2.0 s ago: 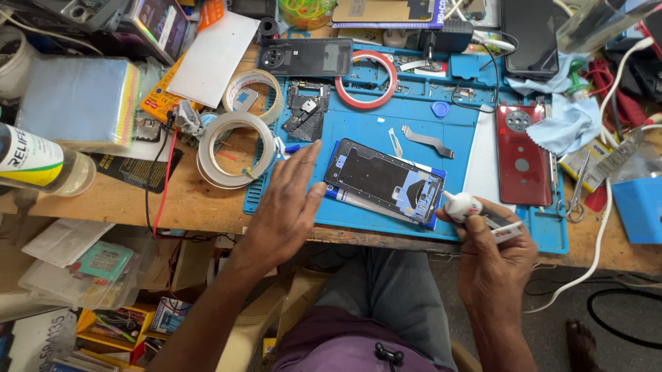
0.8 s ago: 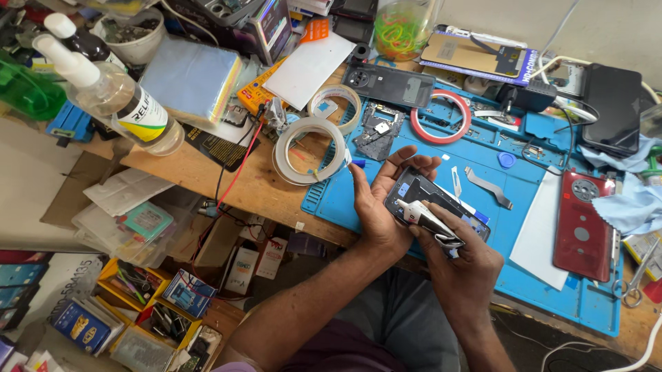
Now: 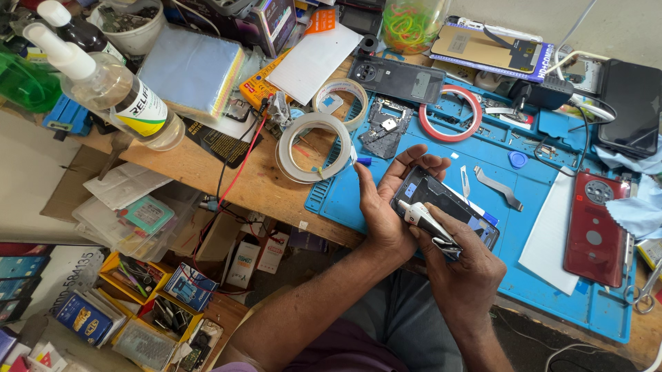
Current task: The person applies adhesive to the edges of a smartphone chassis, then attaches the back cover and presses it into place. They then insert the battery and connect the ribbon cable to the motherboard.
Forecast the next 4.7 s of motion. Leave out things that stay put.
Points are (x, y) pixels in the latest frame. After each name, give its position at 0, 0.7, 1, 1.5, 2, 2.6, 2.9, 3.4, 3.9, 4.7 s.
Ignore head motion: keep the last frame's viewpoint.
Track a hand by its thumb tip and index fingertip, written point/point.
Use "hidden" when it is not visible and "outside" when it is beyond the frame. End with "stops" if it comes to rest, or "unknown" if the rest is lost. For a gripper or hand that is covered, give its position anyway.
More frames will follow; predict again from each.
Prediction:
white and black adhesive tube: (431, 226) (430, 229) (428, 229) (427, 230) (424, 232) (424, 232) (424, 234) (424, 236) (428, 236) (435, 240)
left hand: (348, 163)/(425, 150) (348, 163)/(424, 149) (347, 163)/(423, 150) (346, 163)/(423, 150) (339, 164)/(422, 150) (335, 164)/(424, 150) stops
right hand: (415, 232)/(431, 208) (415, 234)/(430, 209) (414, 236)/(428, 209) (413, 238)/(426, 213) (410, 241)/(425, 212) (409, 241)/(424, 213) (409, 242)/(423, 213) (411, 245)/(423, 216) (412, 246)/(423, 217) (424, 246)/(432, 223)

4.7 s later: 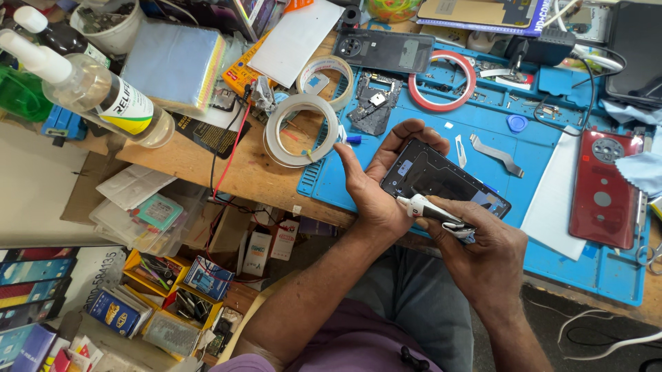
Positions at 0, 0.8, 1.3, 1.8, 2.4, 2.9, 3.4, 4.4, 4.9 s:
black smartphone chassis: (446, 186) (441, 186) (439, 184) (438, 184) (438, 184) (439, 184) (437, 183) (433, 183) (431, 184)
white and black adhesive tube: (438, 215) (446, 221) (451, 225) (452, 227) (451, 227) (456, 229) (463, 232) (472, 241) (475, 244)
left hand: (326, 144)/(418, 127) (323, 144)/(410, 125) (321, 144)/(408, 124) (321, 143)/(407, 123) (322, 144)/(406, 124) (322, 142)/(407, 122) (321, 142)/(405, 122) (316, 141)/(399, 120) (311, 140)/(393, 121)
right hand: (426, 222)/(433, 197) (430, 228)/(438, 206) (435, 233)/(443, 210) (438, 235)/(447, 212) (436, 235)/(448, 213) (439, 234)/(449, 214) (447, 239)/(455, 218) (455, 248)/(464, 228) (460, 254)/(468, 230)

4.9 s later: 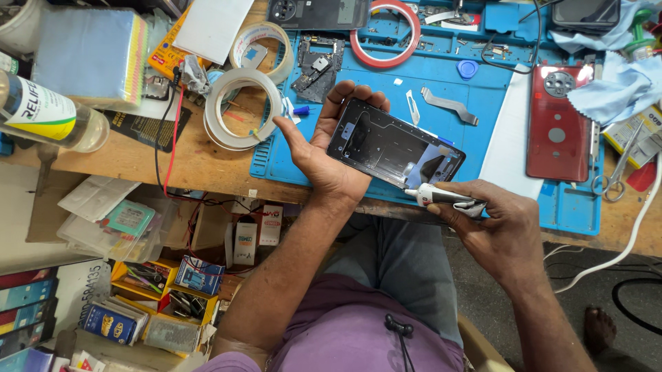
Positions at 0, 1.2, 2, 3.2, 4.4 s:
white and black adhesive tube: (447, 199) (450, 201) (453, 204) (471, 210) (475, 201)
left hand: (266, 118)/(346, 86) (266, 120)/(346, 86) (267, 120)/(345, 87) (265, 118)/(344, 85) (278, 106)/(356, 80)
right hand: (433, 212)/(439, 187) (434, 212)/(440, 193) (437, 212)/(443, 190) (454, 219)/(460, 200) (494, 221)/(474, 192)

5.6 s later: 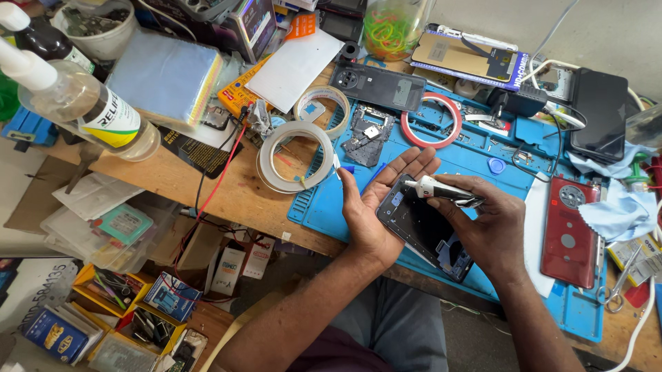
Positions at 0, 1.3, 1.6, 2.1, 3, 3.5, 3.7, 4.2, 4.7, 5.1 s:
left hand: (331, 167)/(417, 147) (330, 168)/(417, 147) (330, 167)/(417, 148) (329, 167)/(417, 148) (333, 169)/(415, 149) (337, 168)/(414, 148) (337, 167)/(415, 148) (339, 167)/(415, 148) (343, 163)/(413, 148) (345, 162)/(411, 147)

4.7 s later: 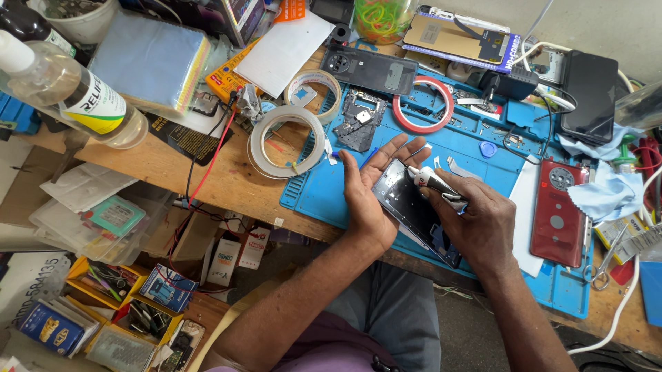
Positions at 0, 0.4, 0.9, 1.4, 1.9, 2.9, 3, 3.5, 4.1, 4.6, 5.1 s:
white and black adhesive tube: (439, 185) (441, 187) (449, 188) (445, 188) (444, 189) (449, 197) (451, 198) (458, 206) (466, 216) (472, 223) (478, 228)
left hand: (336, 150)/(406, 134) (337, 149)/(404, 133) (336, 148)/(402, 134) (336, 149)/(402, 133) (336, 149)/(402, 133) (334, 147)/(400, 133) (333, 147)/(399, 133) (332, 145)/(397, 133) (335, 143)/(393, 132) stops
right hand: (426, 194)/(438, 170) (428, 197)/(440, 173) (436, 196)/(448, 174) (432, 199)/(445, 177) (432, 200)/(443, 178) (438, 205)/(448, 186) (439, 207)/(449, 187) (444, 214)/(455, 194) (450, 222)/(459, 202) (456, 227)/(465, 210) (463, 235)/(472, 214)

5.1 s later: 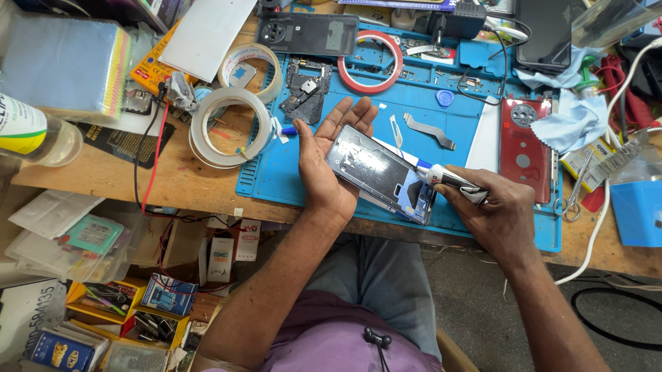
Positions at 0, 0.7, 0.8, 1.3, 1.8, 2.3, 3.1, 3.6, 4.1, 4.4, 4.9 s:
black smartphone chassis: (382, 174) (381, 173) (379, 172) (377, 171) (376, 171) (389, 177) (397, 178) (400, 177) stops
white and black adhesive tube: (454, 181) (463, 188) (464, 188) (467, 190) (471, 195) (468, 205) (467, 218) (467, 229) (466, 240) (466, 246) (470, 253)
left hand: (290, 120)/(351, 98) (290, 117)/(350, 96) (290, 116)/(349, 95) (288, 115)/(346, 95) (286, 114)/(346, 93) (303, 129)/(364, 96) (338, 129)/(377, 98) (341, 131)/(382, 98) (345, 130)/(383, 97) (347, 130)/(384, 96) (342, 135)/(382, 104)
right hand: (441, 191)/(447, 168) (448, 197)/(454, 175) (449, 198)/(455, 175) (451, 199)/(458, 176) (456, 202)/(463, 182) (453, 208)/(461, 192) (449, 219)/(460, 205) (451, 229)/(462, 215) (448, 241)/(461, 225) (449, 247)/(460, 230) (455, 253)/(468, 239)

